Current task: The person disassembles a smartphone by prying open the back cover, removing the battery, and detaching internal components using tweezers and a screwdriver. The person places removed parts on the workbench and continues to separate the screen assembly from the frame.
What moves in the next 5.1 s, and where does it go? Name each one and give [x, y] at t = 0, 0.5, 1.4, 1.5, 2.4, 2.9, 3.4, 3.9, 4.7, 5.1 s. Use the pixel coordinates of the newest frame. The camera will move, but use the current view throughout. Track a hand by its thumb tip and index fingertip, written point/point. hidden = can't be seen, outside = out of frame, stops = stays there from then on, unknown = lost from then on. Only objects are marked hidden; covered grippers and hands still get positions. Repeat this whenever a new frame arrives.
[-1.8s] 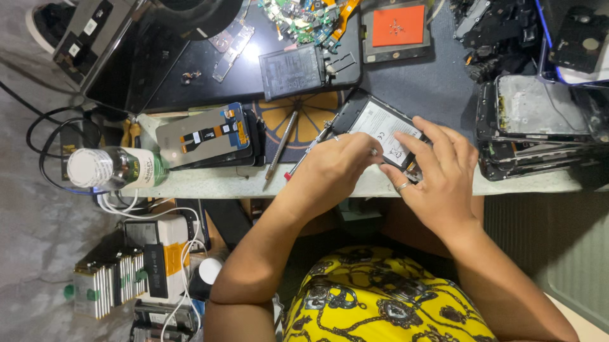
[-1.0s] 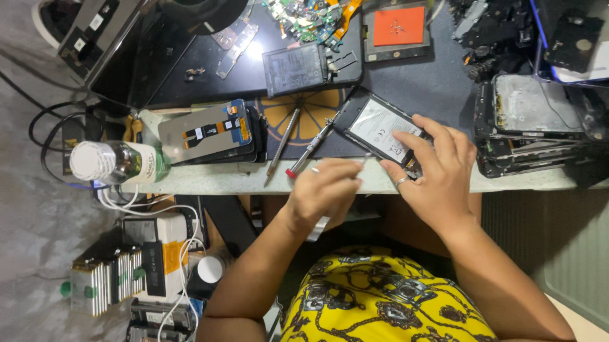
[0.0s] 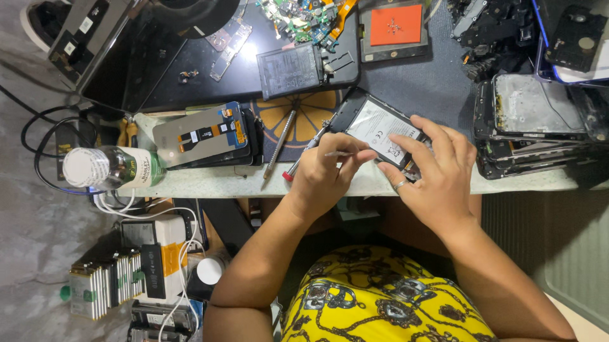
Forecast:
thin metal pry tool: [341, 154] [340, 158] [357, 169] [345, 161] [345, 196] [365, 201] [356, 192] [347, 186] [340, 171] [357, 171]
left hand: [371, 150]/[344, 136] [373, 158]/[356, 153] [380, 166]/[361, 161] [375, 161]/[358, 156] [370, 184]/[360, 178] [356, 229]/[364, 208] [351, 213]/[326, 237] [333, 209]/[317, 217] [331, 197]/[341, 162] [332, 201]/[350, 169]

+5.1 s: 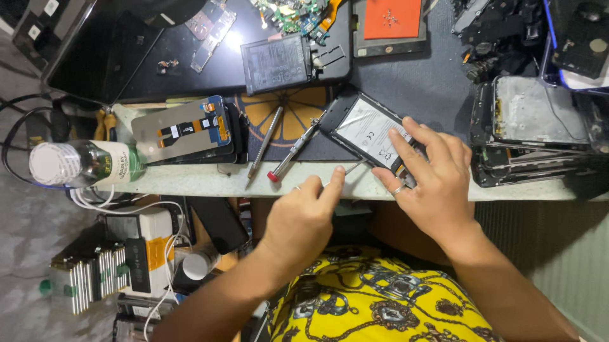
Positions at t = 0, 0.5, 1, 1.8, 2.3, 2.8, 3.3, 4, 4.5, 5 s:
opened black smartphone frame: [372, 131] [372, 141] [366, 140] [370, 145] [368, 142] [368, 141] [368, 143] [369, 162] stops
thin metal pry tool: [348, 170] [356, 183] [358, 186] [327, 181] [337, 169] [336, 171] [336, 174] [345, 199] [347, 198] [324, 201]
left hand: [322, 201]/[341, 168] [335, 222]/[345, 185] [347, 209]/[354, 190] [319, 201]/[320, 195] [317, 193]/[318, 191] [336, 185]/[331, 171] [329, 199]/[329, 193] [343, 221]/[339, 222] [345, 219]/[344, 206] [323, 217]/[313, 225]
right hand: [379, 173]/[393, 133] [380, 177]/[391, 139] [380, 179]/[391, 135] [381, 176]/[393, 143] [380, 175]/[393, 142] [380, 174]/[392, 140] [381, 176]/[392, 141] [362, 192]/[366, 139] [363, 193]/[365, 143] [359, 188]/[365, 142]

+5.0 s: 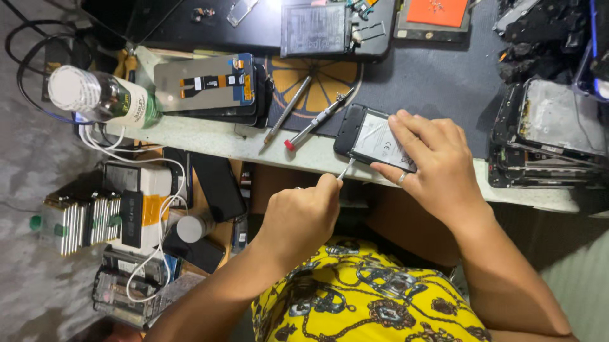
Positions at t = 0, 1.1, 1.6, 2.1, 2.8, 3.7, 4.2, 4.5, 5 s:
opened black smartphone frame: [390, 143] [390, 145] [404, 149] stops
silver-white phone battery: [383, 142] [385, 118] [410, 111] [442, 78] [389, 195] [403, 129] [427, 126] [426, 67] [379, 43]
thin metal pry tool: [344, 173] [364, 154] [370, 155] [375, 158] [344, 160] [352, 205] [317, 23] [312, 8] [325, 9]
stack of dark phone batteries: [316, 29] [316, 29] [316, 29] [316, 29] [316, 29] [316, 29] [327, 27] [330, 23] [342, 25]
left hand: [340, 189]/[329, 196] [358, 180]/[359, 164] [364, 177]/[363, 169] [371, 177]/[366, 175] [354, 158]/[353, 151] [364, 167]/[369, 161] [318, 60]/[309, 11] [313, 59]/[315, 4] [327, 63]/[320, 15]
right hand: [378, 167]/[394, 119] [395, 138]/[399, 117] [441, 73]/[430, 79] [469, 71]/[457, 74] [404, 201]/[405, 174] [465, 147]/[418, 97] [435, 122]/[426, 93] [437, 72]/[419, 44] [432, 30]/[361, 19]

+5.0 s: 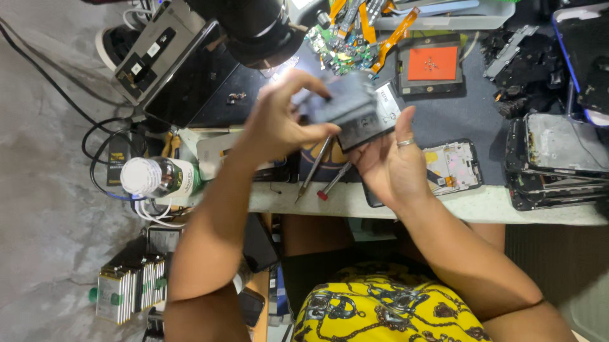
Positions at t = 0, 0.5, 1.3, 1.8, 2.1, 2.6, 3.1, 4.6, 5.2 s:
opened black smartphone frame: [440, 169] [440, 169] [440, 169] [415, 168] [411, 167] [406, 171] stops
silver-white phone battery: [373, 118] [364, 135] hidden hidden hidden hidden hidden hidden hidden
thin metal pry tool: [326, 92] [338, 94] [293, 98] [357, 211] [370, 209] [372, 213] [391, 223] [413, 231] [413, 232]
stack of dark phone batteries: [341, 103] [357, 112] [304, 94] [296, 98] stops
left hand: [333, 132]/[323, 98] [350, 150]/[341, 113] [296, 122]/[296, 89] [355, 201]/[354, 194] [361, 196]/[367, 182] [361, 199]/[368, 185] [376, 212]/[388, 187] [399, 216]/[408, 185] [398, 222]/[402, 199]
right hand: [414, 102]/[356, 96] [394, 112]/[356, 99] [462, 174]/[455, 160] [443, 199]/[450, 174] [436, 191]/[443, 169] [450, 204]/[421, 176] [447, 204]/[434, 185] [435, 181]/[439, 181] [425, 202]/[425, 205]

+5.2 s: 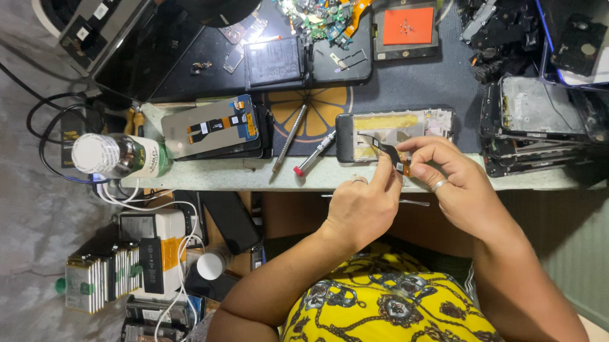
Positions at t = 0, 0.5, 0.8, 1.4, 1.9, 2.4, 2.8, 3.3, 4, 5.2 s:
thin metal pry tool: [402, 201] [398, 202] [396, 202] [379, 220] [348, 184] [335, 164] [333, 163] [306, 146] [341, 151] [284, 132]
left hand: [387, 191]/[391, 168] [383, 188]/[392, 154] [381, 190]/[390, 155] [371, 201]/[380, 184] [356, 172]/[348, 149] [345, 154]/[341, 153] [343, 155]/[342, 143] [317, 142]/[313, 131] [351, 149]/[337, 132] [348, 148]/[339, 122]
right hand: [414, 169]/[415, 172] [413, 128]/[406, 135] [417, 130]/[406, 134] [382, 180]/[384, 182] [373, 179]/[374, 181] [368, 171]/[372, 154] [347, 151]/[342, 120] [373, 132]/[378, 117] [379, 140]/[384, 133] [376, 146]/[376, 133]

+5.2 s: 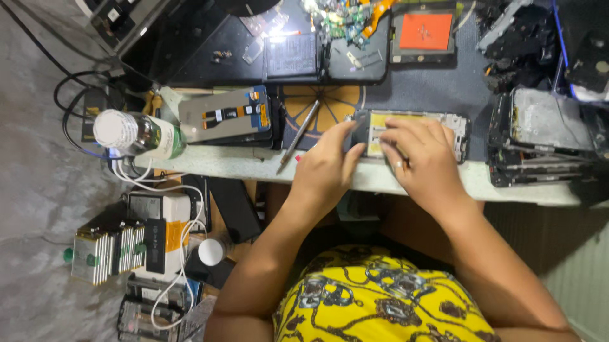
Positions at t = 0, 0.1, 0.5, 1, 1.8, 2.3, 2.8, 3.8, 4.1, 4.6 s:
opened black smartphone frame: [410, 136] [409, 138] [406, 145] [403, 140] [403, 153] [398, 157] stops
thin metal pry tool: [297, 128] [292, 126] [324, 123] [337, 102] [329, 151] [329, 170] [352, 196] [363, 181] [365, 178] [369, 182]
left hand: [357, 150]/[350, 124] [329, 156]/[331, 123] [307, 144]/[317, 125] [319, 128]/[325, 108] [342, 149]/[343, 140] [355, 149]/[354, 141] [365, 172]/[370, 158] [372, 169]/[368, 168] [374, 167]/[374, 161] [378, 170]/[374, 167]
right hand: [384, 150]/[385, 137] [379, 171]/[383, 139] [382, 166]/[393, 133] [377, 159]/[400, 128] [402, 148]/[401, 122] [396, 128]/[392, 105] [383, 132]/[378, 106] stops

